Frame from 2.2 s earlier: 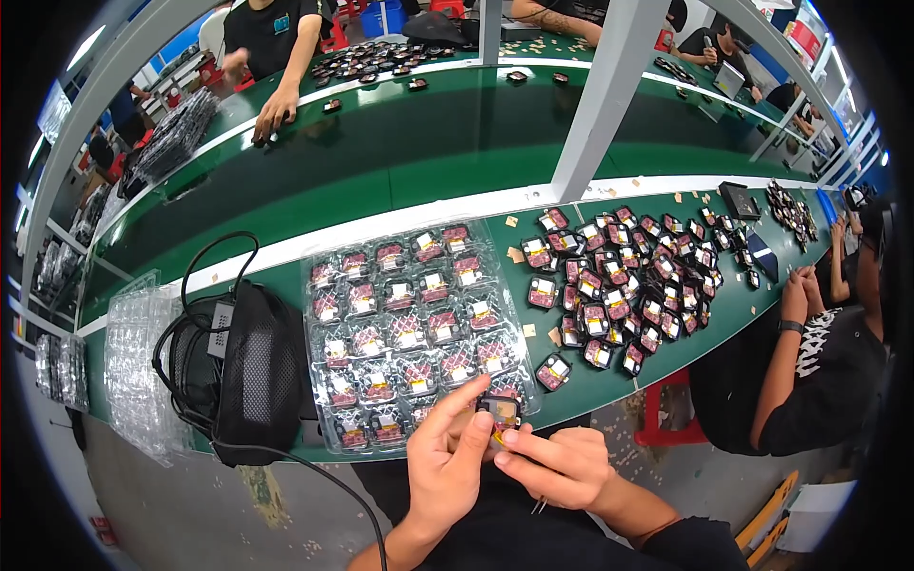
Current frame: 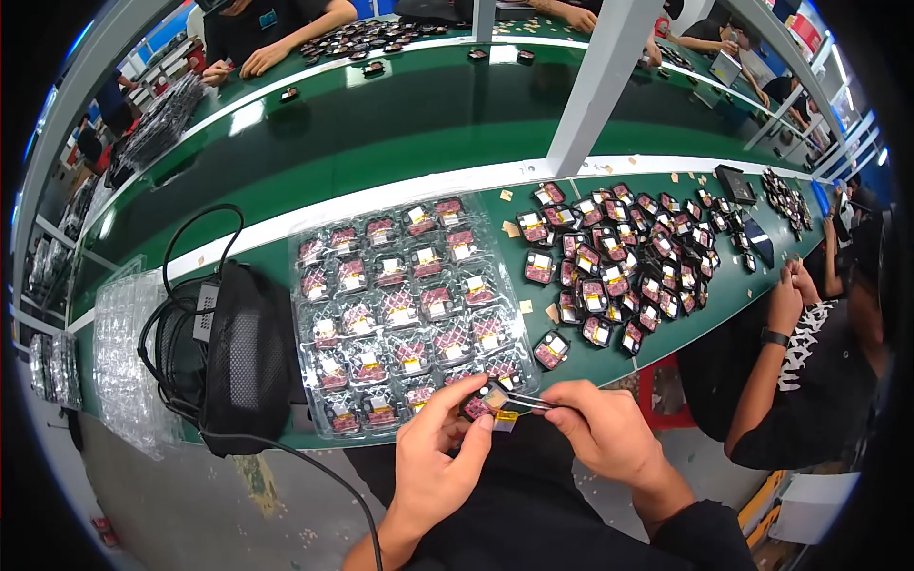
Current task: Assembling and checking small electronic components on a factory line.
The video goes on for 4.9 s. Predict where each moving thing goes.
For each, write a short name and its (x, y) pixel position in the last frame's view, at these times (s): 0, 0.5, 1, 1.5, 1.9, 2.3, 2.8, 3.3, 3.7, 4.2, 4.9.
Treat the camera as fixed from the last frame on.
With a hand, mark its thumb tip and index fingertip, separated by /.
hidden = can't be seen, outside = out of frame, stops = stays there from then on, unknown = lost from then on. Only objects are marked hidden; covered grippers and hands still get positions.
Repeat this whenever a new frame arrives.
metal tweezers: (531, 405) (532, 399) (534, 411) (520, 405) (514, 410) (512, 406) (512, 417) (520, 417) (527, 423) (517, 429) (515, 424)
black smartwatch module with red circuit board: (487, 404) (484, 403) (487, 409) (482, 408) (474, 414) (476, 411) (477, 417) (483, 422) stops
small tan adhesive backing paper: (496, 398) (491, 395) (499, 405) (488, 401) (481, 409) (483, 405) (484, 413) (493, 420) stops
left hand: (489, 419)/(478, 375) (487, 432)/(473, 378) (490, 436)/(477, 378) (484, 423)/(473, 385) (474, 428)/(465, 391) (477, 427)/(465, 389) (475, 432)/(466, 395) (482, 436)/(476, 399) stops
right hand: (552, 410)/(549, 391) (548, 415)/(553, 396) (551, 427)/(556, 405) (541, 420)/(543, 403) (537, 419)/(537, 404) (535, 419)/(537, 402) (537, 425)/(536, 410) (544, 426)/(544, 414) (552, 434)/(554, 420) (537, 440)/(545, 427) (531, 433)/(531, 422)

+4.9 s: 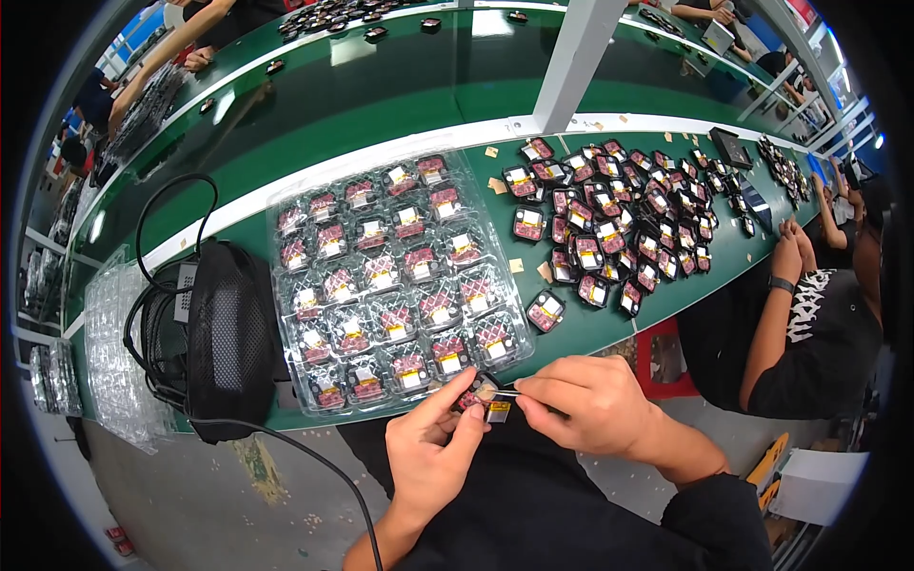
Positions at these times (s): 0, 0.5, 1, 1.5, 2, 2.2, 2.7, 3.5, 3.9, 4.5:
black smartwatch module with red circuit board: (478, 394) (482, 391) (448, 380) (445, 386) (448, 386) (449, 386) (449, 387) (455, 391) (472, 401) (470, 399)
small tan adhesive backing paper: (486, 391) (496, 396) (504, 402) hidden hidden hidden (495, 428) hidden hidden hidden
left hand: (479, 408)/(470, 368) (479, 404)/(471, 364) (451, 391)/(429, 353) (451, 394)/(429, 361) (452, 392)/(430, 359) (452, 393)/(430, 360) (449, 393)/(428, 360) (459, 399)/(439, 364) (470, 408)/(459, 379) (475, 407)/(468, 378)
right hand: (527, 401)/(526, 390) (536, 393)/(534, 385) (526, 424)/(520, 411) (478, 434)/(496, 409) (478, 443)/(486, 408) (486, 441)/(485, 401) (497, 431)/(476, 430) (489, 460)/(491, 446) (497, 418)/(504, 400) (509, 402)/(508, 386)

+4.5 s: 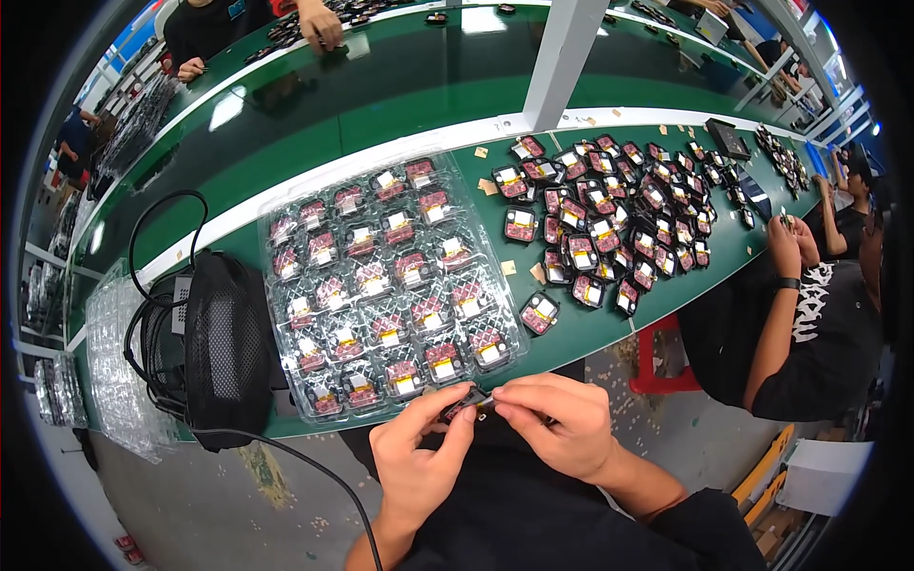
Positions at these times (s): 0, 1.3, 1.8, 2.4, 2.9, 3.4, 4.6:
metal tweezers: hidden hidden (532, 375) (489, 406) (490, 402) (485, 400) (479, 405)
black smartwatch module with red circuit board: (464, 404) (490, 403) (469, 422) (459, 419) (464, 417) (455, 413) (447, 419)
left hand: (469, 412)/(462, 383) (491, 423)/(481, 397) (472, 450)/(472, 383) (473, 458)/(449, 387) (482, 445)/(458, 387) (462, 438)/(442, 380) (469, 446)/(434, 390)
right hand: (503, 407)/(500, 390) (499, 403)/(501, 386) (518, 400)/(510, 333) (506, 418)/(510, 400) (508, 411)/(513, 396) (514, 411)/(507, 397) (504, 407)/(505, 399)

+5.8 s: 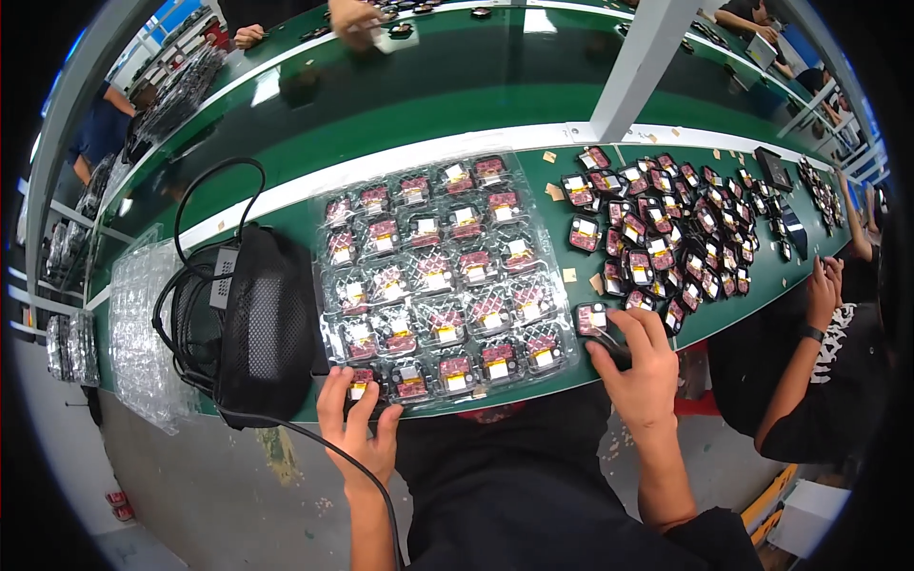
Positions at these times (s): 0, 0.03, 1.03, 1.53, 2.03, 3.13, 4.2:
metal tweezers: (614, 344) (613, 343) (532, 501) (533, 420) (536, 414) (514, 428) (514, 426)
black smartwatch module with red circuit board: (591, 320) (593, 320) (499, 454) (490, 421) (490, 441) stops
left hand: (400, 404)/(375, 387) (401, 404)/(375, 387) (468, 465)/(518, 427) (475, 436)/(479, 383) (493, 478)/(488, 412) (502, 476)/(481, 411) (508, 468)/(486, 409)
right hand: (595, 345)/(613, 316) (593, 345)/(611, 315) (532, 453)/(510, 454) (521, 441)/(518, 399) (528, 429)/(530, 397) (523, 435)/(533, 423) (523, 431)/(533, 420)

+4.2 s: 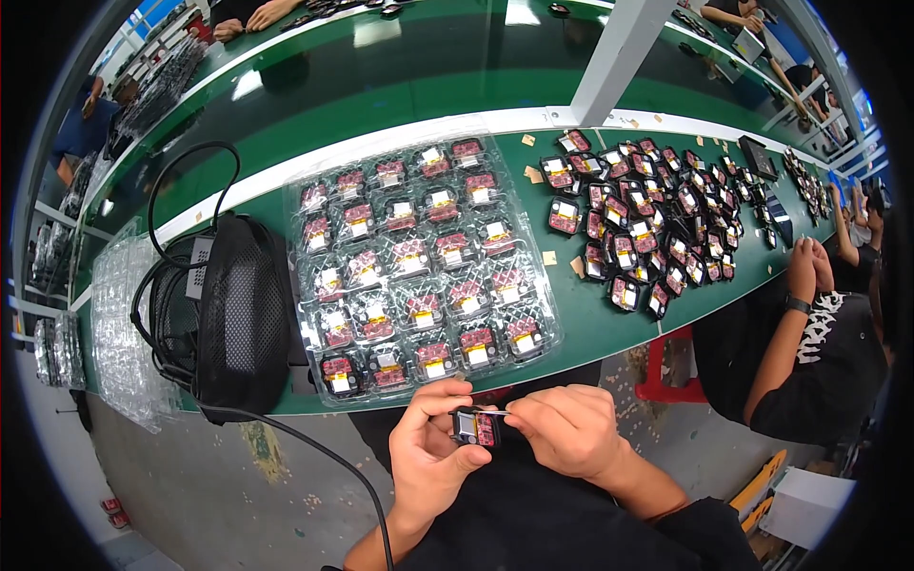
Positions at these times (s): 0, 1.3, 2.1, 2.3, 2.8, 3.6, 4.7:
metal tweezers: (497, 413) (500, 412) (502, 411) (500, 411) (498, 411) hidden (568, 402)
black smartwatch module with red circuit board: (476, 427) (476, 426) (478, 427) (476, 425) (476, 425) (383, 393) (389, 368)
black smartwatch module with red circuit board: (624, 293) (624, 293) (624, 293) (624, 293) (624, 293) (622, 294) (539, 363)
left hand: (492, 456)/(467, 396) (489, 453)/(464, 395) (495, 456)/(468, 395) (493, 454)/(465, 394) (496, 452)/(465, 393) (382, 402)/(361, 379) (385, 361)/(377, 344)
right hand: (506, 418)/(516, 406) (508, 415)/(518, 406) (511, 414)/(517, 405) (511, 413)/(518, 404) (508, 414)/(517, 405) (604, 321)/(628, 295) (521, 389)/(552, 354)

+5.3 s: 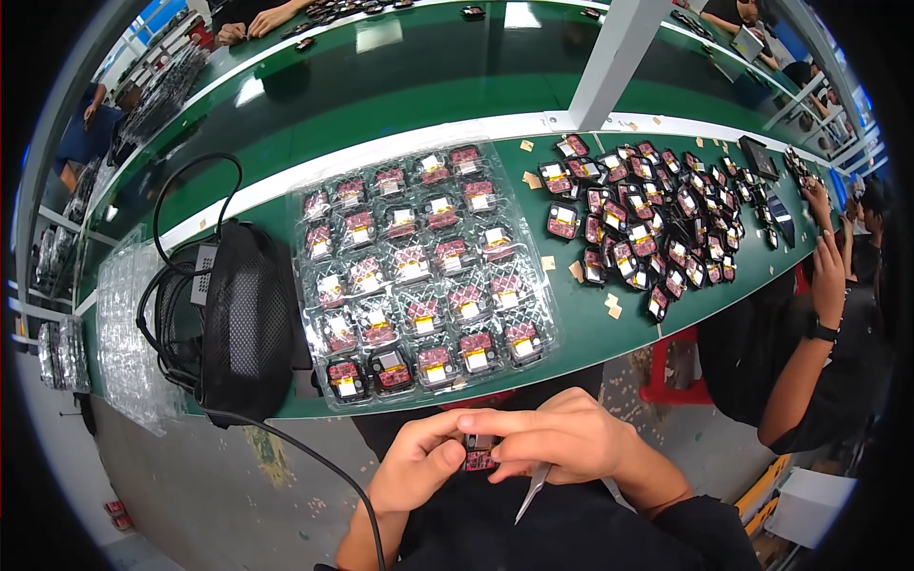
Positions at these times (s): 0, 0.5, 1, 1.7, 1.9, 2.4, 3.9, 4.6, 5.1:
metal tweezers: (534, 488) (499, 407) (503, 409) (502, 405) (502, 404) (503, 395) (620, 369) (550, 480) (512, 406)
black smartwatch module with red circuit board: (480, 450) (467, 423) (479, 423) (482, 421) (483, 419) (478, 423) (436, 359) stops
black smartwatch module with red circuit board: (594, 266) (594, 266) (594, 266) (594, 266) (594, 266) (594, 266) (587, 325) (494, 442) (464, 424)
left hand: (456, 450)/(489, 408) (460, 452)/(446, 386) (482, 458)/(461, 391) (486, 451)/(461, 390) (488, 447)/(465, 389) (483, 450)/(458, 394) (414, 407)/(399, 362) (453, 454)/(484, 401) (470, 461)/(452, 389)
right hand: (496, 482)/(506, 454) (509, 416)/(514, 397) (509, 415)/(514, 398) (510, 412)/(516, 398) (512, 413)/(517, 397) (522, 398)/(522, 383) (575, 348)/(600, 342) (508, 463)/(519, 440) (518, 426)/(522, 392)

